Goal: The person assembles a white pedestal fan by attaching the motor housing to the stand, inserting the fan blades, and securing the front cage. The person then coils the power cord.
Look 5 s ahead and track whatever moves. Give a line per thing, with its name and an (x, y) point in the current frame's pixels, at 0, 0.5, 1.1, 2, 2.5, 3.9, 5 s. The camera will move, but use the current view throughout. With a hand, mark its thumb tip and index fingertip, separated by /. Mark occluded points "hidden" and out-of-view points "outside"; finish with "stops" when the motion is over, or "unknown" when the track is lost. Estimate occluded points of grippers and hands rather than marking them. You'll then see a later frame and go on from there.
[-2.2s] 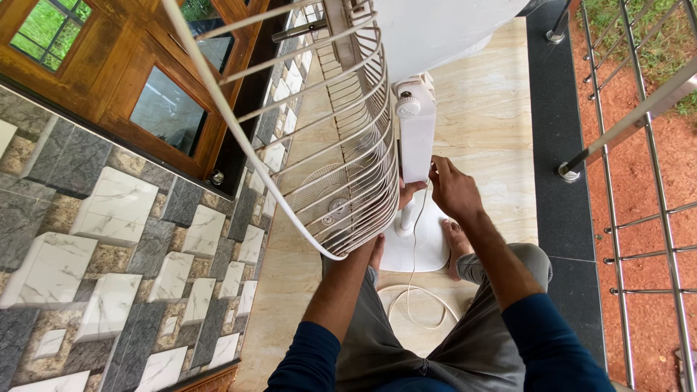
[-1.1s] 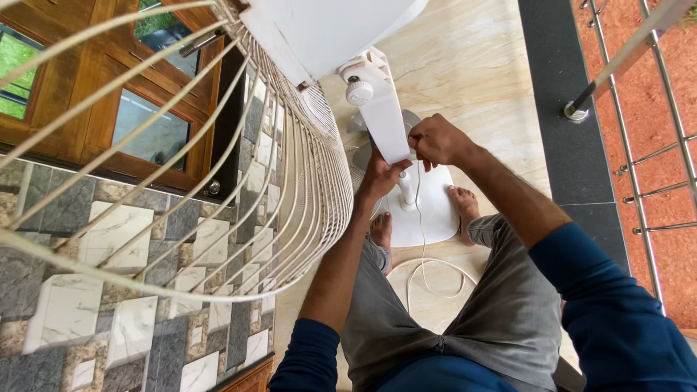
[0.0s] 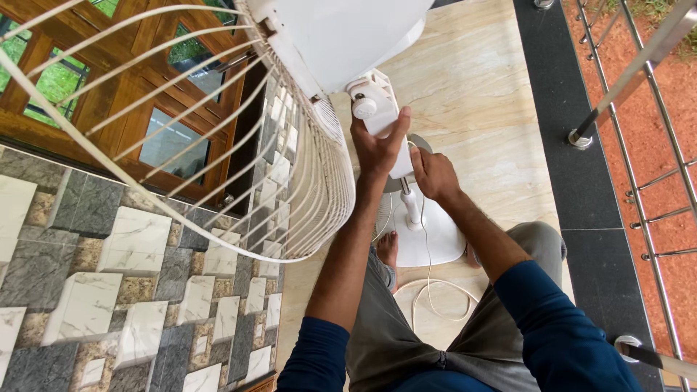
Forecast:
white pedestal fan: (370, 107) (379, 109) (372, 109) (363, 107) (373, 108) (382, 115) (373, 109)
right hand: (414, 150)/(414, 161) (413, 153)/(418, 167) (412, 151)/(415, 157) (408, 158)/(411, 154) (411, 160)/(410, 157) (420, 161)/(416, 173) (413, 175)/(410, 190)

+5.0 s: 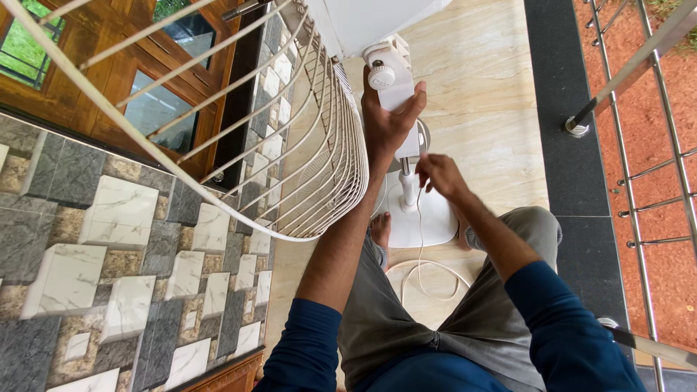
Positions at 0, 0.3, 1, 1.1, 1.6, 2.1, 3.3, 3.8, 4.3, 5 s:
white pedestal fan: (387, 78) (384, 89) (371, 120) (370, 119) (355, 134) (351, 141) (347, 145) (369, 129) (376, 130) (384, 137)
left hand: (425, 88)/(397, 63) (421, 96)/(393, 68) (425, 113)/(408, 94) (423, 113)/(406, 92) (412, 119)/(385, 92) (404, 123)/(377, 97) (404, 122)/(381, 97) (426, 119)/(398, 94) (432, 125)/(406, 103) (434, 135)/(412, 115)
right hand: (423, 155)/(419, 171) (411, 193)/(415, 169) (403, 190)/(406, 182) (404, 193)/(404, 186) (403, 193)/(407, 185) (410, 183)/(414, 179) (409, 211)/(407, 203) (417, 203)/(424, 184) (424, 204)/(428, 185) (424, 205)/(431, 186)

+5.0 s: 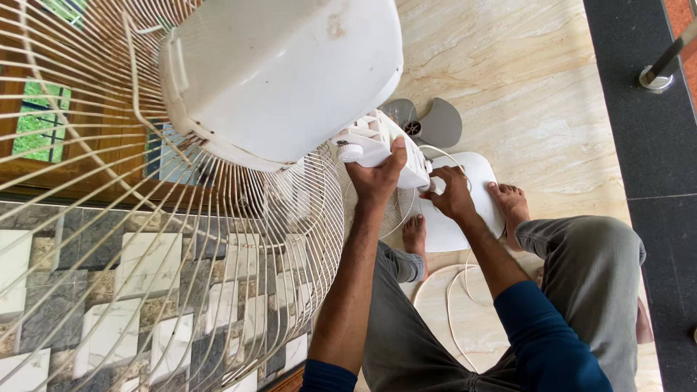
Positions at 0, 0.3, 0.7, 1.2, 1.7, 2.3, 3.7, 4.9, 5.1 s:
white pedestal fan: (359, 139) (360, 142) (359, 145) (358, 151) (356, 149) (353, 148) (361, 144) (378, 193) (379, 197)
left hand: (401, 144)/(373, 123) (403, 144)/(379, 125) (399, 144)/(378, 124) (398, 151)/(371, 126) (395, 145)/(364, 119) (395, 141)/(364, 116) (410, 145)/(392, 133) (423, 263)/(401, 225) (422, 277)/(400, 235)
right hand: (424, 196)/(429, 175) (426, 194)/(433, 171) (427, 196)/(433, 169) (416, 198)/(414, 179) (414, 195)/(410, 167) (417, 175)/(422, 165) (446, 174)/(444, 164) (460, 153)/(467, 152) (470, 145)/(475, 148)

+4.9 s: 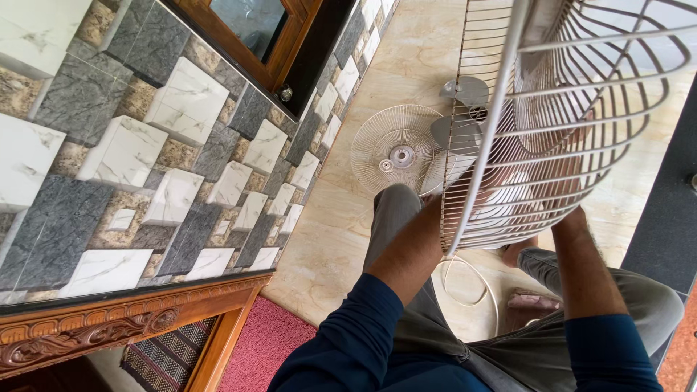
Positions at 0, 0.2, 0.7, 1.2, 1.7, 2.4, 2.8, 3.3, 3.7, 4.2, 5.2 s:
white pedestal fan: (550, 125) (548, 128) (566, 116) (572, 118) (651, 101) (617, 131) (560, 143) (553, 139) stops
small yellow screwdriver: hidden hidden hidden hidden hidden hidden (506, 255) (513, 255) (518, 234) (529, 236) hidden
left hand: (541, 195)/(537, 162) (539, 203)/(534, 168) (558, 212)/(551, 171) (576, 202)/(568, 156) (581, 180)/(567, 128) (591, 137)/(557, 82) (542, 151)/(505, 117) (495, 169)/(476, 135) (467, 169)/(466, 145) (428, 182)/(430, 177) (332, 196)/(336, 198)
right hand: (539, 158)/(537, 162) (549, 156)/(544, 163) (546, 148)/(536, 162) (540, 147)/(529, 168) (537, 183)/(523, 204) (506, 249)/(505, 254) (516, 250)/(516, 248) (530, 251)/(527, 246) (532, 252)/(524, 247) (516, 248)/(516, 244) (556, 210)/(554, 208)

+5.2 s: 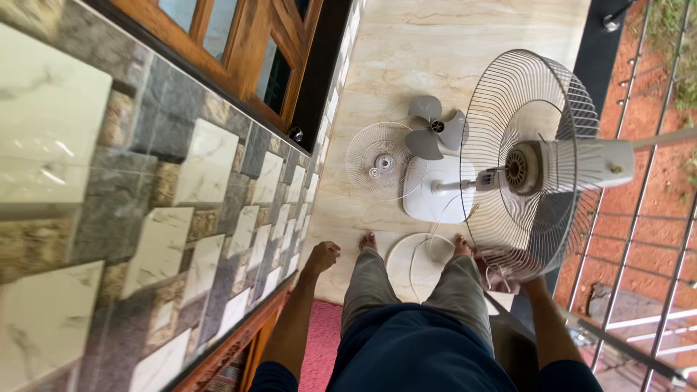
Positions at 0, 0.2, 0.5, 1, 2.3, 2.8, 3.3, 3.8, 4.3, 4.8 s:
white pedestal fan: (521, 169) (521, 169) (521, 169) (523, 155) (517, 155) (530, 144) (543, 130) (553, 103) (565, 87) (572, 83)
left hand: (341, 247)/(343, 247) (338, 233)/(341, 232) (372, 194)/(375, 195) (495, 140)/(489, 147) (485, 151)/(482, 161) (497, 145)/(494, 155) (516, 134)/(515, 142) (532, 114)/(532, 123) (548, 108)/(546, 116) (554, 104)/(557, 110)
right hand: (504, 251)/(503, 248) (539, 245)/(537, 241) (575, 233)/(568, 231) (629, 161)/(620, 168) (580, 138)/(596, 154) (597, 120)/(613, 128) (660, 112)/(666, 112) (672, 117)/(690, 112) (638, 117)/outside (588, 129)/(599, 120)

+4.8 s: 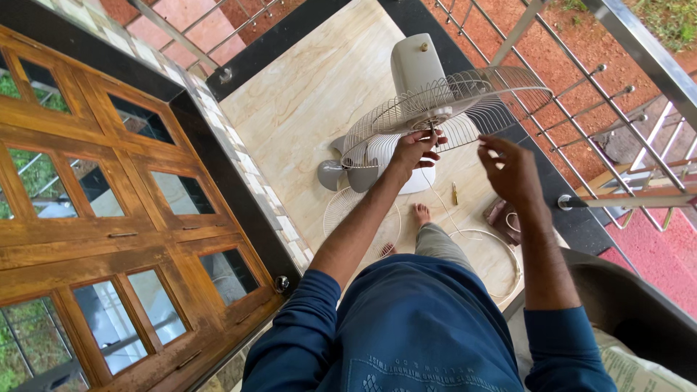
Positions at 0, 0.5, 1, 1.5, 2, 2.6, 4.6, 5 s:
grey three-blade fan propeller: (347, 163) (347, 163) (347, 163) (347, 163) (347, 163) (347, 163) hidden (350, 188)
small white round blade nut: (360, 229) (360, 229) (360, 229) (360, 229) (360, 229) hidden (351, 254) hidden
left hand: (435, 137)/(439, 134) (441, 137)/(431, 139) (435, 144)/(439, 141) (434, 163)/(437, 158) (402, 193)/(407, 188) (343, 220)/(349, 215) (354, 258)/(351, 247) (355, 259)/(344, 253)
right hand: (480, 154)/(479, 139) (452, 177)/(446, 170) (464, 169)/(456, 162) (463, 136)/(449, 144) (456, 139)/(448, 147) (433, 175)/(436, 169) unknown

